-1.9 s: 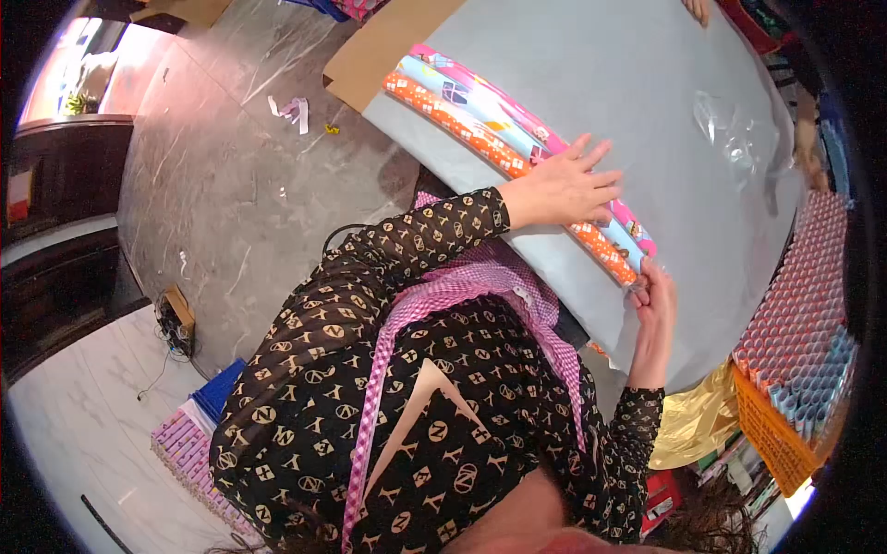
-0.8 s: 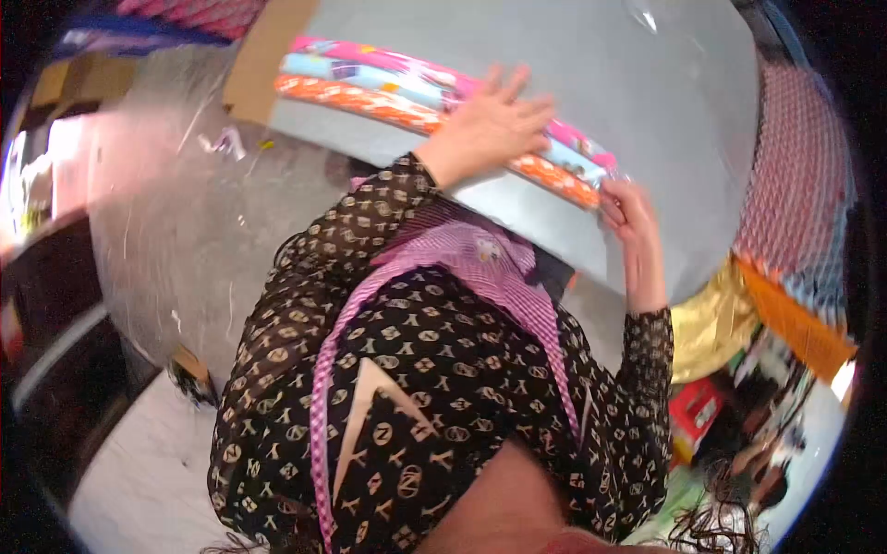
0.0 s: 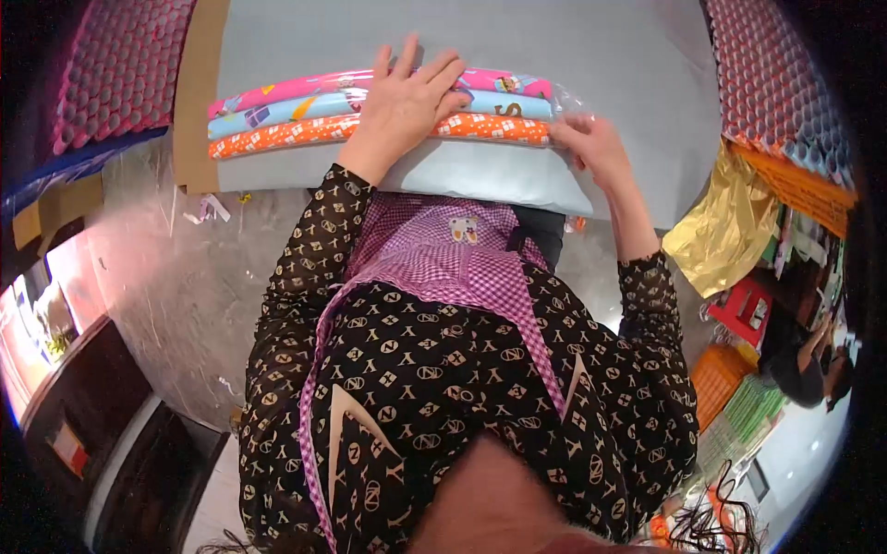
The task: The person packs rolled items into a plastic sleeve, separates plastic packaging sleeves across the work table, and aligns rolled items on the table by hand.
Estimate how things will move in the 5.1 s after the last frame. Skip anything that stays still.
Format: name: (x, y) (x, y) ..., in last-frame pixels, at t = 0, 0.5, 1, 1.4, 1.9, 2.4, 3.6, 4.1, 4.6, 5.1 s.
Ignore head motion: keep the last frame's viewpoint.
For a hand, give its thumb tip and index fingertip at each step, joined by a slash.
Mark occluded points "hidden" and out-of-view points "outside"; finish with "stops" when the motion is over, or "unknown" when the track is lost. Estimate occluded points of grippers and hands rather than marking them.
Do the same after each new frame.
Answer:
three gift wrap rolls in clear plastic sleeve: (381, 105) (365, 102) (361, 100) (364, 100) (375, 102) (369, 101) (363, 106) (385, 103) (404, 105) (358, 108)
left hand: (463, 97)/(457, 62) (460, 99)/(450, 66) (464, 103)/(450, 72) (465, 105)/(459, 65) (460, 104)/(458, 64) (462, 105)/(454, 65) (461, 110)/(458, 68) (461, 106)/(457, 67) (454, 104)/(460, 66) (332, 68)/(316, 38)
right hand: (550, 126)/(550, 130) (548, 130)/(551, 138) (545, 126)/(554, 136) (541, 130)/(551, 144) (544, 116)/(549, 126) (539, 113)/(544, 123) (543, 96)/(547, 109) (609, 125)/(596, 135) (607, 136)/(612, 113) (517, 120)/(532, 81)

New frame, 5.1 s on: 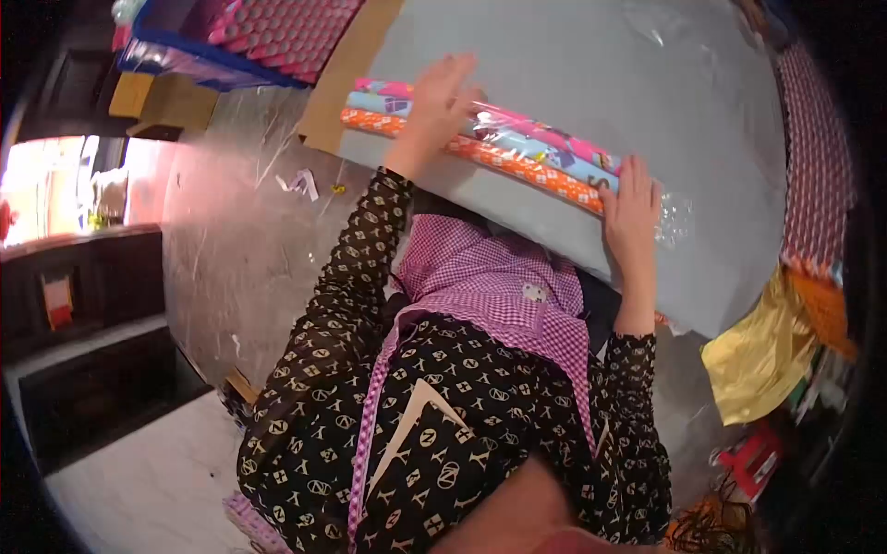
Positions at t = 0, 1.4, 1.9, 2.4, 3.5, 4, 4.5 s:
three gift wrap rolls in clear plastic sleeve: (485, 132) (497, 142) (501, 142) (524, 138) (530, 143) (521, 137) (518, 132)
left hand: (476, 90)/(471, 62) (520, 173)/(505, 122) (507, 150)/(494, 109) (511, 135)/(506, 96) stops
right hand: (607, 188)/(628, 159) (637, 205)/(647, 174) (637, 205)/(651, 180) (631, 219)/(658, 191) (649, 216)/(654, 212) (649, 222)/(659, 216) (639, 238)/(644, 236)

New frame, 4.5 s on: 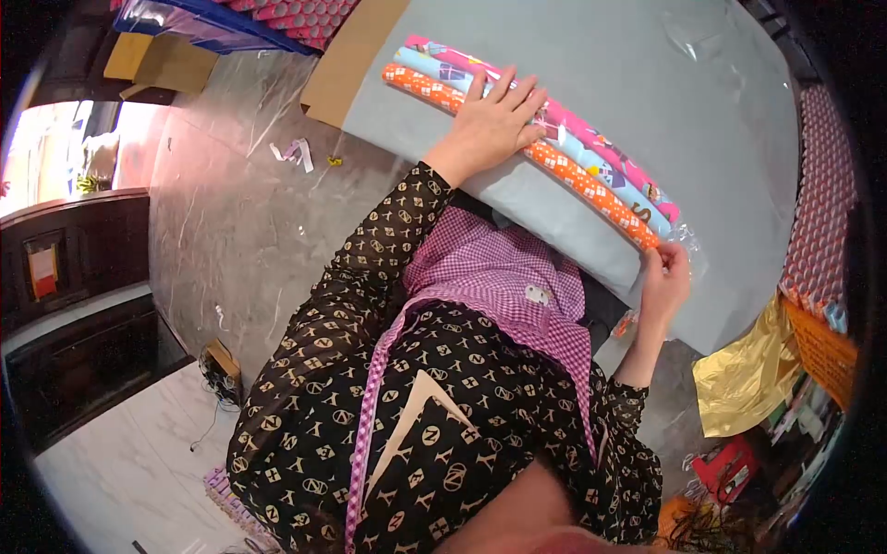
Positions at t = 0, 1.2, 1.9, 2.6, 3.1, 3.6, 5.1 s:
three gift wrap rolls in clear plastic sleeve: (546, 126) (534, 156) (537, 155) (529, 152) (516, 145) (523, 147) (548, 149)
left hand: (541, 131)/(540, 91) (502, 138)/(507, 107) (503, 140)/(509, 106) (501, 142)/(504, 107) (500, 141)/(502, 106) (503, 139)/(505, 104) (477, 109)/(474, 92)
right hand: (653, 251)/(658, 249) (646, 247)/(653, 240) (640, 247)/(645, 244) (648, 227)/(653, 223) (648, 223)/(652, 221) (646, 235)/(652, 231) (655, 238)/(655, 229)

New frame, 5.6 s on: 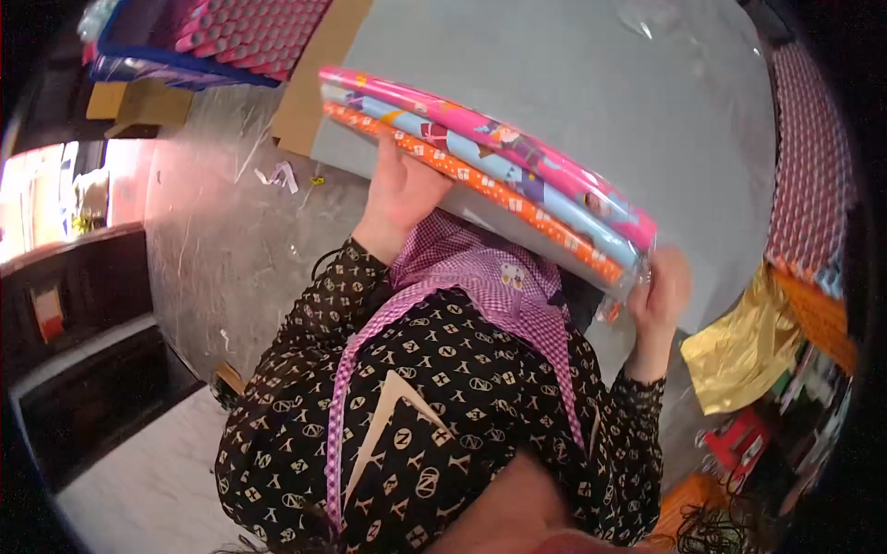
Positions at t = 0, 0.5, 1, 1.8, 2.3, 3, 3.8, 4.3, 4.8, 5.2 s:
three gift wrap rolls in clear plastic sleeve: (485, 155) (442, 135) (427, 120) (467, 110) (478, 112) (474, 110) (478, 112) (486, 109) (500, 113) (493, 110)
left hand: (378, 118)/(438, 110) (402, 71)/(412, 64) (387, 55)/(391, 52) (388, 79)/(422, 67) (424, 93)/(436, 88) (523, 135)/(511, 85) (485, 110)/(472, 68) (490, 111)/(491, 73) stops
right hand: (644, 261)/(643, 246) (588, 297)/(589, 286) (590, 291)/(590, 291) (593, 237)/(592, 231) (598, 228)/(590, 224) (598, 218)/(593, 222) (603, 214)/(604, 217) (621, 203)/(627, 198) (614, 202)/(624, 193) (608, 189)/(616, 186)

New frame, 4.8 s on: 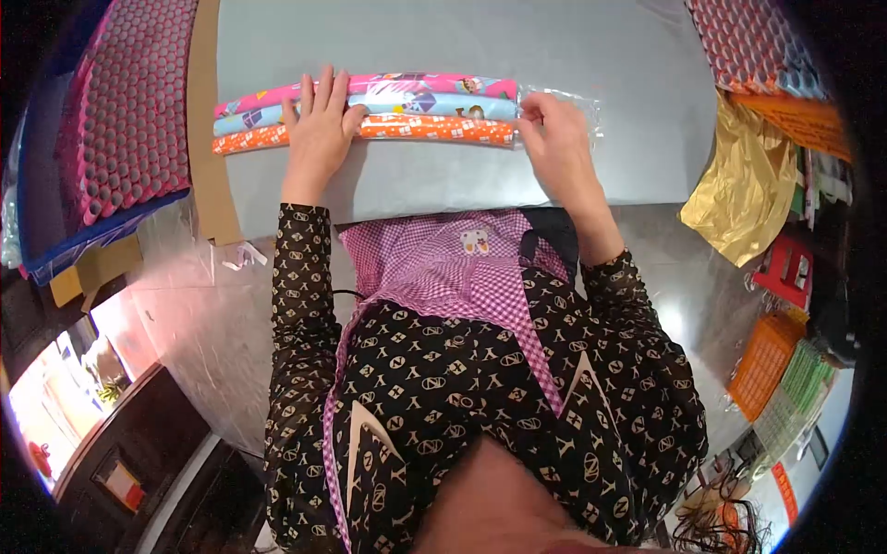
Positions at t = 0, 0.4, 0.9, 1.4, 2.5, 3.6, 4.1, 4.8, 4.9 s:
three gift wrap rolls in clear plastic sleeve: (364, 107) (361, 106) (362, 106) (363, 105) (356, 99) (281, 88) (250, 63) (237, 21) (238, 17)
left hand: (359, 107)/(342, 74) (361, 108)/(343, 74) (361, 108)/(345, 75) (359, 109)/(343, 74) (355, 104)/(330, 75) (280, 149)/(242, 129) (261, 97)/(221, 94) (254, 32)/(212, 42) (253, 28)/(211, 39)
right hand: (523, 121)/(528, 107) (512, 110)/(520, 103) (512, 107)/(524, 101) (539, 136)/(531, 84) (511, 93)/(512, 67) outside (457, 68)/(452, 36) (506, 122)/(506, 88) (506, 121)/(508, 88)

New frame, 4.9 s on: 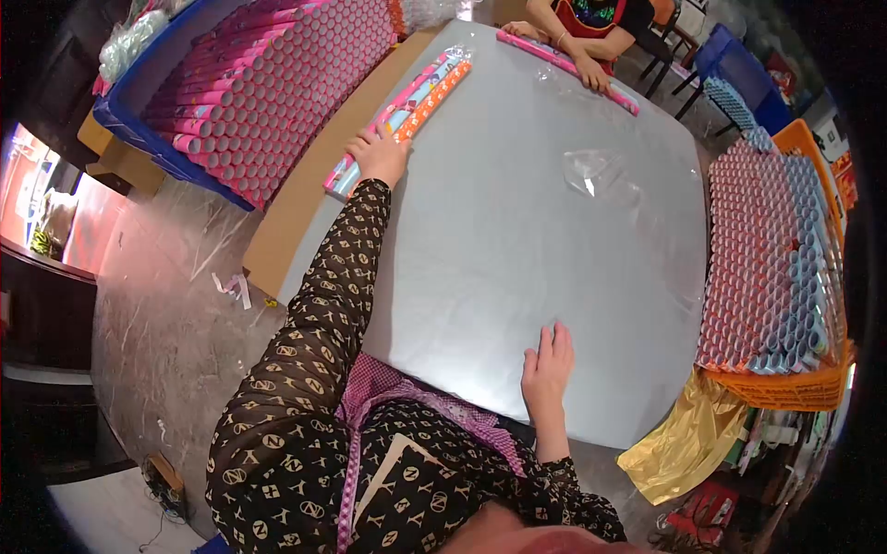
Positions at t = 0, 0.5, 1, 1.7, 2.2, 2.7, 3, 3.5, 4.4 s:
left hand: (406, 141)/(374, 118) (409, 135)/(377, 115) (410, 136)/(376, 115) (450, 163)/(431, 133) (504, 293)/(499, 260) (500, 289)/(498, 260) (500, 273)/(498, 247) unknown

